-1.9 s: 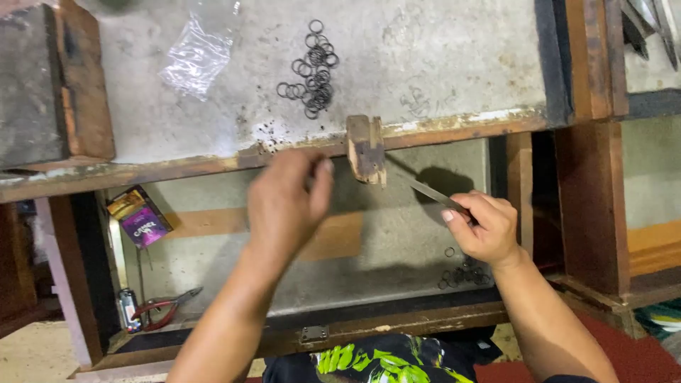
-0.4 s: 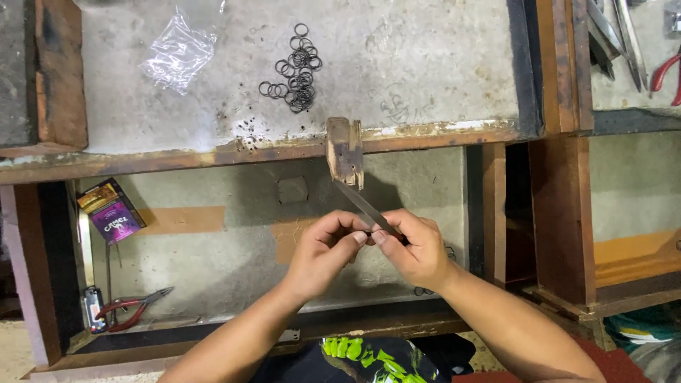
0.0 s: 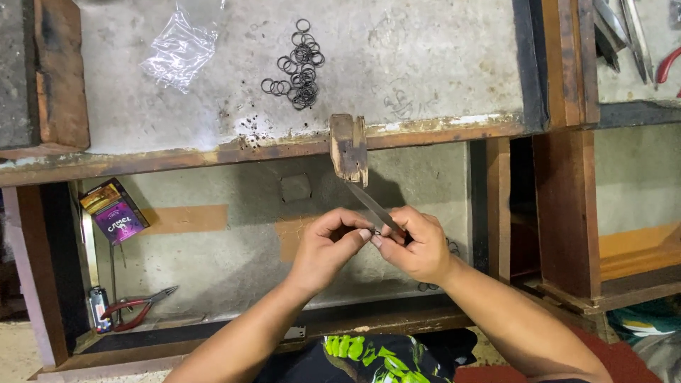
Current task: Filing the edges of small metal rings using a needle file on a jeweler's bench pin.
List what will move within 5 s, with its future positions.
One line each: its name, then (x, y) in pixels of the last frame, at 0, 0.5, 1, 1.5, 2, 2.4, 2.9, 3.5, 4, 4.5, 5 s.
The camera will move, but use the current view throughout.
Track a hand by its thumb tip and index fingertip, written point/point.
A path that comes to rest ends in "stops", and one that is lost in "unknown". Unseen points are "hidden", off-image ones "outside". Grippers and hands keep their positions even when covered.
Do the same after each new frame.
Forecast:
flat metal file: (377, 210) (369, 219) (363, 238) (370, 251) (383, 233) (383, 227) (394, 222) (393, 226) (388, 238) (375, 247) (361, 258)
small dark metal ring: (376, 233) (374, 241) (373, 248) (376, 246) (379, 244) (378, 241) (384, 236) (381, 238) hidden hidden hidden
left hand: (371, 233)/(370, 225) (371, 239)/(372, 231) (367, 246)/(360, 247) (369, 251)/(366, 246) (373, 241)/(371, 242) (372, 238)/(373, 240) (359, 235)/(365, 244) (372, 233)/(374, 228) (378, 241)/(378, 244) (373, 243)/(372, 246) (369, 247)/(367, 246)
right hand: (372, 236)/(381, 233) (374, 240)/(382, 237) (373, 245)/(382, 246) (374, 249)/(386, 250) (381, 237)/(389, 242) (382, 237)/(388, 238) (386, 236)/(394, 235) (384, 238)/(393, 239) (384, 241)/(392, 241) (380, 247)/(387, 247) (375, 257)/(383, 248)

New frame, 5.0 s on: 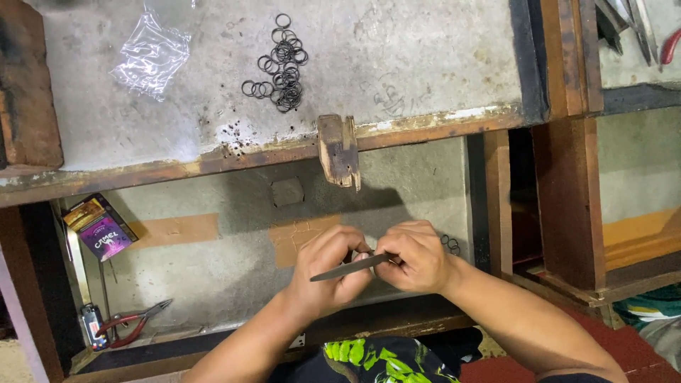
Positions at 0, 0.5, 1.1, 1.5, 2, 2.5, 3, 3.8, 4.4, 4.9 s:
flat metal file: (355, 266) (356, 263) (352, 276) (375, 249) (366, 267) (357, 278) (356, 280) (374, 255) (381, 207) (375, 180)
small dark metal ring: hidden hidden (369, 254) hidden hidden hidden hidden hidden (355, 216) (352, 195)
left hand: (364, 255)/(361, 254) (366, 255)/(362, 252) (363, 255)/(361, 258) (363, 256)/(366, 244) (367, 259)/(368, 257) (368, 256)/(365, 260) (366, 253)/(364, 260) (362, 260)/(368, 250) (342, 216)/(349, 216) (350, 200)/(352, 199)
right hand: (370, 265)/(379, 254) (370, 261)/(377, 255) (371, 260)/(376, 260) (379, 260)/(385, 246) (374, 267)/(383, 258) (375, 267)/(382, 261) (376, 264)/(380, 260) (377, 260)/(383, 248) (381, 231)/(381, 215) (399, 215)/(393, 193)

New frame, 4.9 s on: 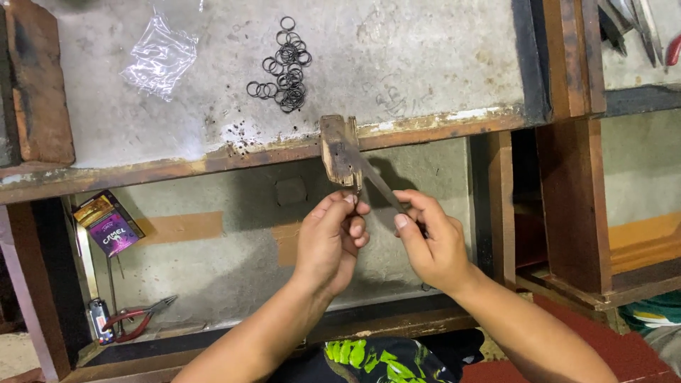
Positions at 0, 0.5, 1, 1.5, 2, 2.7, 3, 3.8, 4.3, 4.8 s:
flat metal file: (377, 181) (382, 199) (380, 204) (376, 203) (376, 200) (376, 200) (390, 199) (389, 211) (386, 209) (377, 199)
left hand: (353, 201)/(354, 199) (357, 191)/(352, 197) (353, 193)/(350, 196) (360, 199)/(351, 193) (356, 195)/(353, 196) (355, 192)/(355, 204) (355, 194)/(355, 205) (356, 193)/(349, 212) (357, 193)/(345, 213) (352, 191)/(349, 205)
right hand: (401, 215)/(394, 193) (407, 232)/(397, 210) (407, 236)/(393, 214) (406, 237)/(391, 215) (404, 234)/(392, 210) (404, 234)/(394, 211) (415, 242)/(411, 215) (416, 251)/(414, 232) (413, 247)/(410, 230) (409, 233)/(397, 217)

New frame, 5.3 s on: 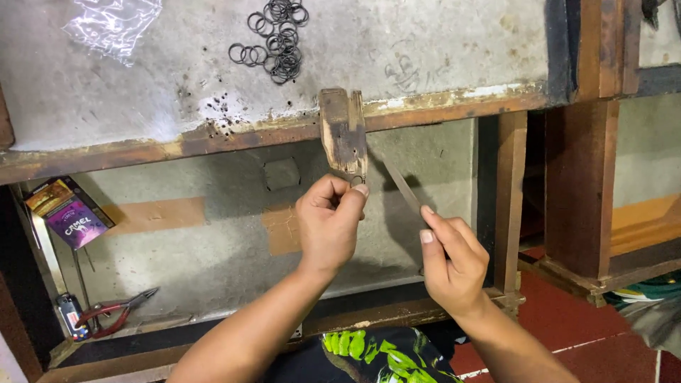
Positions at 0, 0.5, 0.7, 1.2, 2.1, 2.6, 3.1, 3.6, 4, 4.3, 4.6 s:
flat metal file: (403, 187) (395, 188) (391, 194) (392, 202) (400, 185) (403, 185) (394, 193) (393, 198) (405, 190) (401, 165) (383, 130)
left hand: (359, 188)/(356, 203) (361, 186)/(362, 201) (361, 185)/(362, 200) (359, 187)/(354, 198) (366, 192)/(366, 208) (361, 187)/(364, 195) (359, 183)/(362, 196) (360, 181)/(359, 202) (357, 186)/(359, 203) (368, 194)/(369, 207) (367, 194)/(361, 210)
right hand: (429, 231)/(422, 209) (421, 230)/(417, 209) (422, 233)/(414, 212) (421, 242)/(419, 221) (427, 226)/(421, 205) (428, 225)/(423, 205) (421, 228)/(415, 208) (426, 235)/(417, 217) (433, 231)/(425, 211) (395, 211)/(383, 198) (378, 189)/(371, 190)

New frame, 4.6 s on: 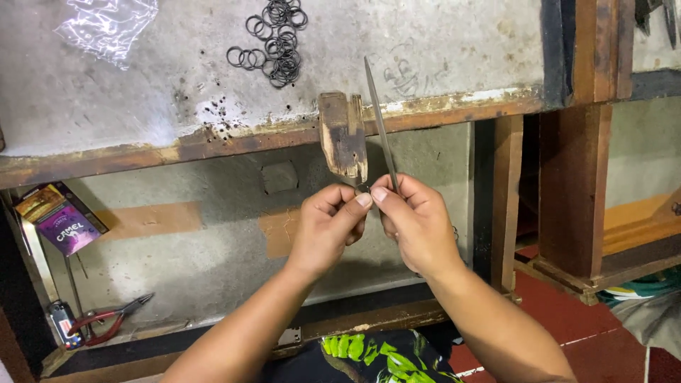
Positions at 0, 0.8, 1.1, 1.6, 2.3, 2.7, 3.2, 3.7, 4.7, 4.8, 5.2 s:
flat metal file: (383, 133) (395, 127) (406, 130) (384, 191) (387, 191) (382, 190) (376, 185) (375, 186) (372, 182) (356, 170) (367, 179)
left hand: (367, 197)/(361, 213) (363, 189)/(358, 204) stops
right hand: (378, 192)/(371, 193) (376, 188)/(368, 190) (379, 188)/(370, 183) (415, 229)/(404, 206) (420, 232)/(410, 209) (413, 225)/(402, 205) (410, 216)/(397, 198) (406, 215)/(393, 196) (404, 212)/(392, 193) (392, 201)/(379, 182) (402, 211)/(391, 193)

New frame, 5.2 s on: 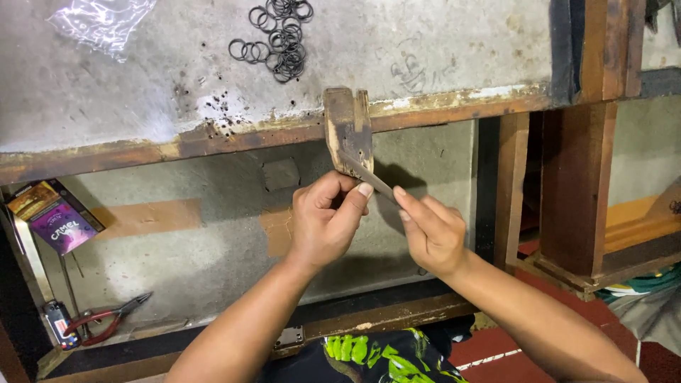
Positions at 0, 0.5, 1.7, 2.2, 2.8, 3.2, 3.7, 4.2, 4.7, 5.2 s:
flat metal file: (370, 178) (361, 171) (349, 160) (354, 151) (364, 166) (353, 154) (371, 140) (386, 193) stops
right hand: (406, 209)/(394, 191) (401, 203)/(388, 186) (391, 190)/(379, 172) (394, 192)/(384, 174) (402, 202)/(391, 182) (393, 194)/(383, 172) (401, 182)/(391, 154) (418, 225)/(401, 202) (413, 213)/(399, 197) (406, 209)/(393, 196)

